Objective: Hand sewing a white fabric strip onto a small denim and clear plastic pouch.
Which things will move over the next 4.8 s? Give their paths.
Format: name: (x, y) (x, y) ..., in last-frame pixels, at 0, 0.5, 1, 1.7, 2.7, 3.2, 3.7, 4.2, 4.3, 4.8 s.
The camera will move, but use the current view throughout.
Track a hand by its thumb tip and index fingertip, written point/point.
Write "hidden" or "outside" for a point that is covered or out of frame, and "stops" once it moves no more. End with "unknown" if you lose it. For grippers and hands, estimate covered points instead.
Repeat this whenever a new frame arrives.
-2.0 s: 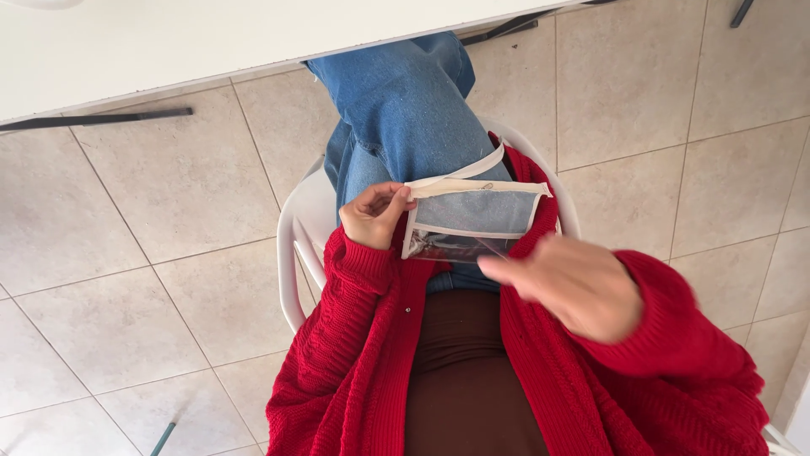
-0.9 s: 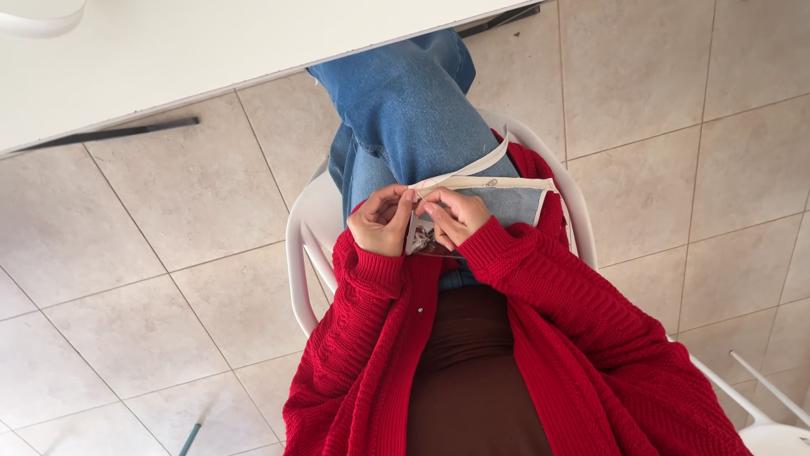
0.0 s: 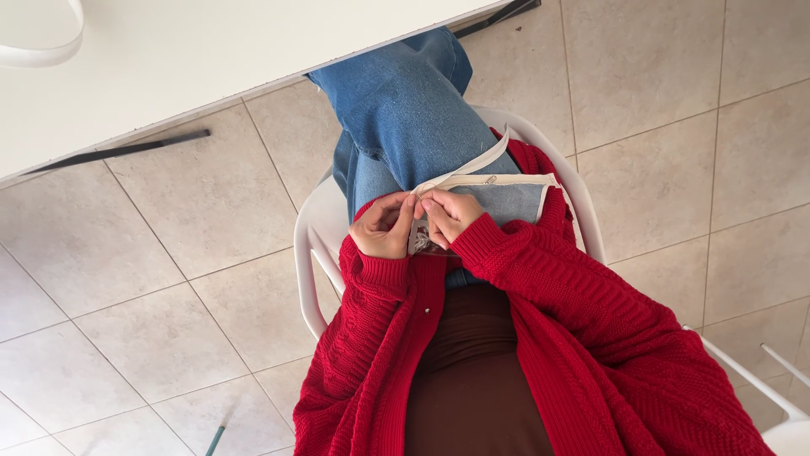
clear plastic pouch with white fabric strip: (486, 210) (485, 200) (472, 190) (464, 211) (478, 217) (470, 224) (470, 233) stops
sewing needle with thread: (420, 203) (423, 208) (430, 222) (418, 196) (559, 39) (418, 196) (421, 203) (423, 212) (424, 212) (426, 207)
left hand: (411, 202)/(407, 197) (416, 202)/(415, 200) (413, 206)/(420, 209) (417, 205)/(418, 204) (418, 211)/(418, 208) (411, 208)/(410, 205) (407, 217)/(406, 211) (405, 226)/(408, 225) (407, 226)/(407, 217) (401, 225)/(393, 210)
right hand: (430, 202)/(421, 219) (436, 221)/(428, 235) (430, 220)/(427, 238) (484, 194)/(468, 191) (583, 12)/(586, 10) (420, 206)/(424, 198) (426, 211)/(438, 207) (427, 224)/(433, 220) (428, 223)/(432, 218) (428, 218)/(433, 215)

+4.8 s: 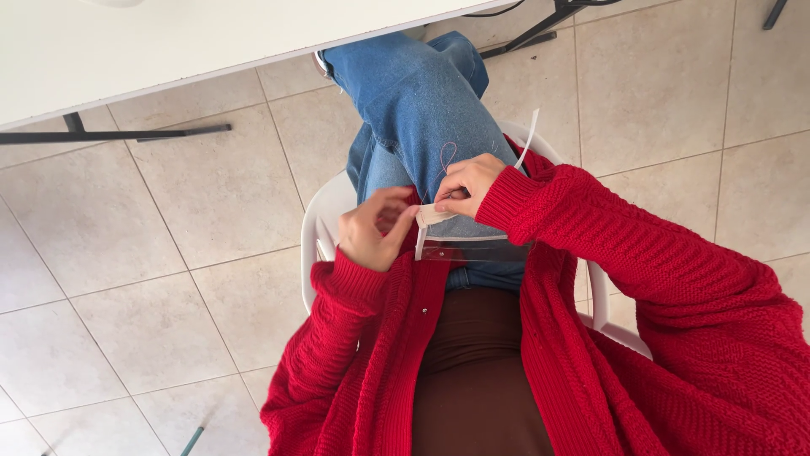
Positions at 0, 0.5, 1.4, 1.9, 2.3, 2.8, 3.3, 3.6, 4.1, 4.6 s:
sewing needle with thread: (438, 199) (436, 192) (432, 194) (430, 193) (433, 195) (426, 184) (429, 190) (429, 194) (431, 200) (433, 208)
left hand: (414, 210)/(407, 195) (423, 211)/(407, 197) (422, 209)/(413, 190) (425, 201)/(424, 199) (423, 203)/(422, 201) (423, 203)/(420, 204) (423, 205)/(422, 205) (425, 205)/(425, 207) (427, 208)/(428, 210) (429, 216)/(429, 214)
right hand: (439, 210)/(444, 207) (434, 203)/(424, 190) (434, 201)/(439, 199) (433, 203)/(439, 198) (437, 203)/(443, 198) (437, 178)/(437, 179) (436, 187)/(438, 187) (437, 190)/(437, 192) (435, 199)/(437, 199) (435, 206)/(435, 209)

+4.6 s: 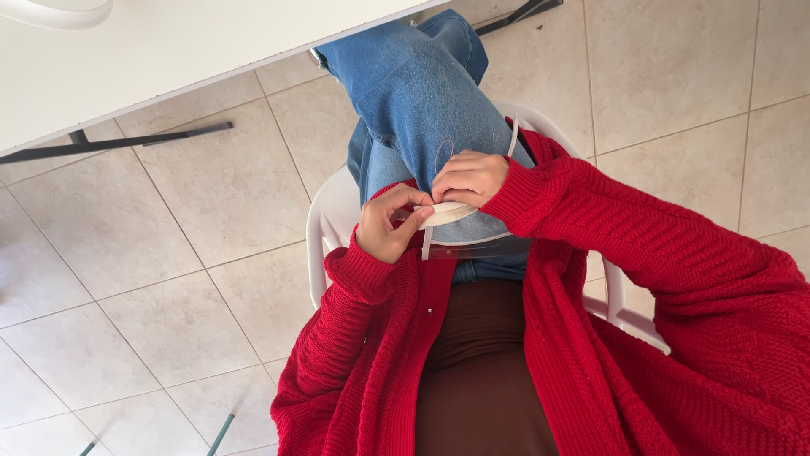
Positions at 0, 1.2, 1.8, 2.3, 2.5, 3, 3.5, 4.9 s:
clear plastic pouch with white fabric strip: (478, 225) (483, 207) (484, 207) (478, 221) (478, 221) (479, 225) (472, 216) (471, 141)
sewing needle with thread: (434, 200) (420, 280) (510, 298) (433, 193) (440, 196) (440, 192) (457, 172) (429, 216)
left hand: (430, 209)/(431, 207) (416, 199)/(414, 198) (418, 196)/(419, 193) (416, 204)/(420, 199) (418, 204)/(423, 200) (426, 198)/(427, 198) (418, 209)/(415, 203) (417, 204)/(413, 205)
right hand: (436, 198)/(437, 201) (457, 288)/(429, 287) (520, 311)/(518, 308) (435, 197)/(443, 191) (444, 199)/(453, 196) (442, 199)/(454, 196) (467, 164)/(457, 168) (438, 219)/(433, 218)

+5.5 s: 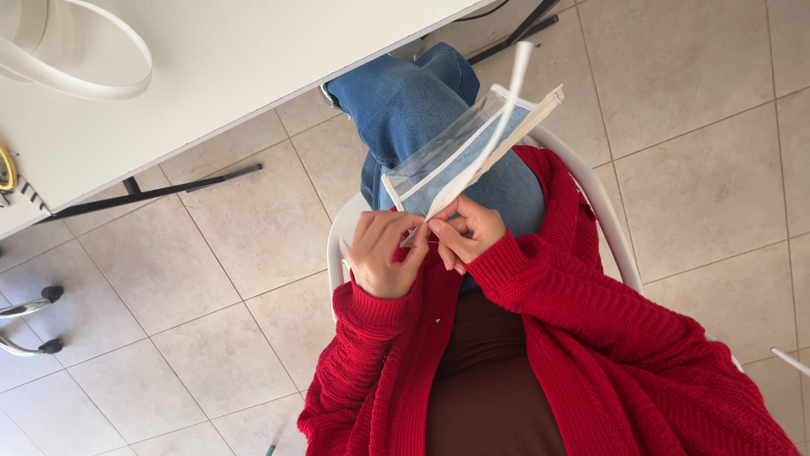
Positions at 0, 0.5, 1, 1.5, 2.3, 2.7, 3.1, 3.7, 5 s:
clear plastic pouch with white fabric strip: (466, 160) (469, 182) (468, 238) (471, 239) (486, 229) (469, 244) (470, 249) stops
sewing needle with thread: (428, 224) (443, 245) (442, 246) (445, 240) (514, 124) (444, 231) stops
left hand: (422, 221)/(423, 222) (428, 232)/(430, 238) (430, 249)/(431, 246) (434, 244)/(433, 244) (428, 249)/(428, 247) (423, 245)/(423, 245) (424, 245)/(424, 244) (436, 240)/(436, 237) (442, 251)/(439, 249)
right hand: (438, 224)/(434, 228) (459, 243)/(450, 243) (450, 234)/(449, 231) (447, 231)/(447, 226) (527, 87)/(528, 85) (442, 236)/(448, 231) (454, 240)/(462, 236) (453, 239)/(458, 231) (453, 232)/(458, 232)

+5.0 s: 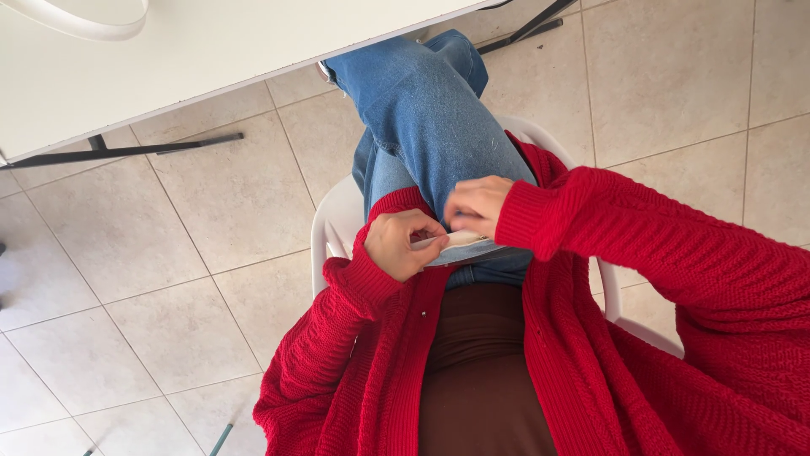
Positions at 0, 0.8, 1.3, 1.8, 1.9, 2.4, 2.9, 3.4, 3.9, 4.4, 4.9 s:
clear plastic pouch with white fabric strip: (476, 246) (475, 247) (475, 245) (474, 244) (474, 244) (474, 247) (481, 241) (454, 249) (495, 204) (484, 215) (469, 231)
sewing needle with thread: (451, 224) (454, 232) (456, 229) (456, 228) (455, 230) (455, 235) (457, 226) (434, 229) (417, 230) (530, 292) (452, 213)
left hand: (443, 242)/(440, 239) (436, 249)/(438, 243) (437, 246)/(440, 241) (438, 241)/(441, 239) (439, 240)/(440, 238) (444, 240)/(448, 240) (445, 243)/(447, 241) (433, 233)/(436, 232) (426, 231)/(432, 227) (433, 227)/(431, 227) (433, 228)/(440, 226)
right hand: (455, 224)/(460, 223) (462, 228)/(460, 229) (460, 226)/(463, 226) (459, 223)/(463, 225) (460, 224)/(465, 225) (452, 225)/(463, 230) (456, 210)/(467, 215) (428, 234)/(440, 236) (415, 229)/(420, 230) (559, 304)/(582, 318) (454, 215)/(455, 209)

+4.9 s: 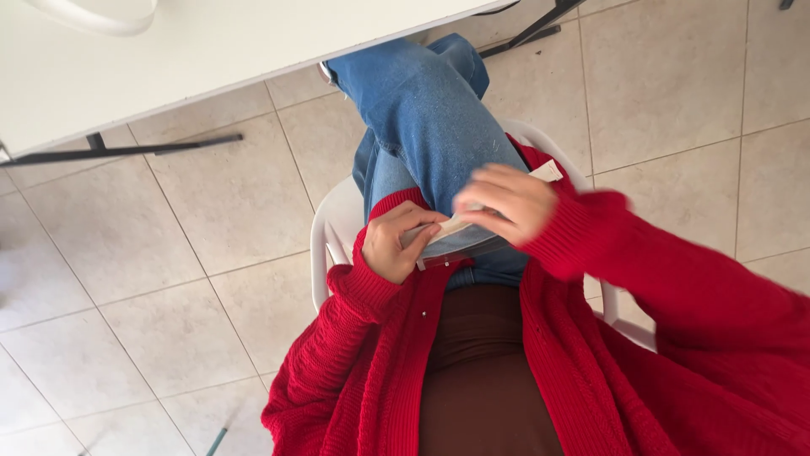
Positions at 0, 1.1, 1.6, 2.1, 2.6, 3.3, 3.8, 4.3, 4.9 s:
clear plastic pouch with white fabric strip: (473, 231) (476, 240) (497, 212) (502, 217) (504, 217) (511, 215) (490, 225) (496, 221) (487, 241)
sewing needle with thread: (457, 212) (460, 222) (479, 242) (474, 254) (466, 261) (465, 257) hidden hidden hidden
left hand: (437, 227)/(444, 225) (453, 222)/(450, 220) (452, 235)/(449, 235) (456, 235)/(451, 238) (454, 235)/(452, 238) (464, 243)/(462, 243) (458, 250)/(459, 251) (452, 236)/(450, 240) (459, 236)/(459, 239)
right hand: (459, 214)/(460, 208) (464, 224)/(480, 216) (497, 234)/(479, 244) (480, 262)/(472, 275) (474, 257)/(462, 273) (476, 257)/(464, 270) (474, 280)/(463, 297) (510, 270)/(498, 255) (466, 232)/(470, 233)

